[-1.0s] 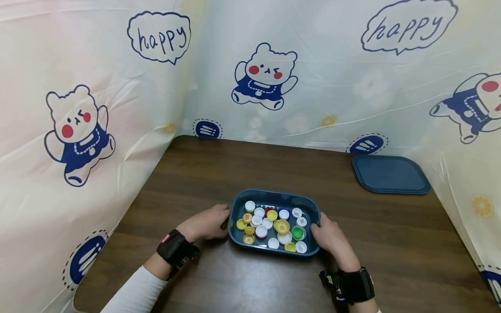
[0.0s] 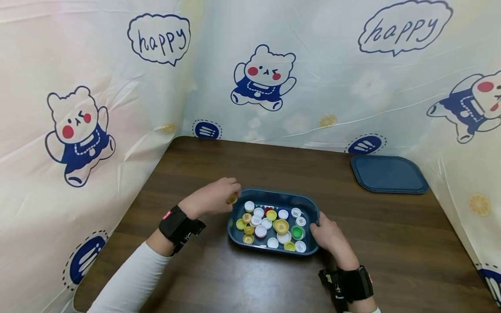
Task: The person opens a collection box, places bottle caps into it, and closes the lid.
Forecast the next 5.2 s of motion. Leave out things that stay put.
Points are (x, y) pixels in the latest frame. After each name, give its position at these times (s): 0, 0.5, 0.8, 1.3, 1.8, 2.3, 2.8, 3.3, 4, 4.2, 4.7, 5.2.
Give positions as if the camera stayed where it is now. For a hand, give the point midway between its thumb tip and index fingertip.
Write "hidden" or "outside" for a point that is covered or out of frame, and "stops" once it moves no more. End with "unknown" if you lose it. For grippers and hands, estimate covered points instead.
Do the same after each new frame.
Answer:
small gold bottle cap: (232, 199) (254, 204) (258, 207) (258, 211) stops
blue plastic box lid: (389, 174) (389, 174) (389, 174) (389, 174) (389, 174) (389, 174) (389, 174) (389, 174) (389, 174) (389, 174) (389, 175) (397, 160)
left hand: (228, 204) (250, 210) (254, 212) (254, 205) (245, 198) (239, 196) (232, 202) stops

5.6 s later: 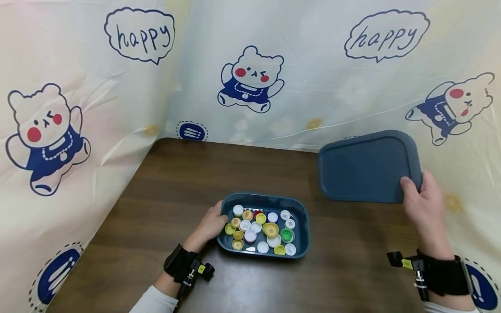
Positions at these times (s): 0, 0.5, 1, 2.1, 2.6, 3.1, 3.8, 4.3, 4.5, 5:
blue plastic box lid: (369, 167) (304, 198) (280, 207) (267, 224) stops
left hand: (219, 208) (220, 208) (219, 195) (218, 211) (217, 211) (217, 213) (217, 214) (218, 215) (218, 213) (224, 198)
right hand: (397, 177) (339, 198) (315, 209) (304, 217) (299, 216) (299, 216) (300, 215) (299, 216) (299, 215) (294, 209)

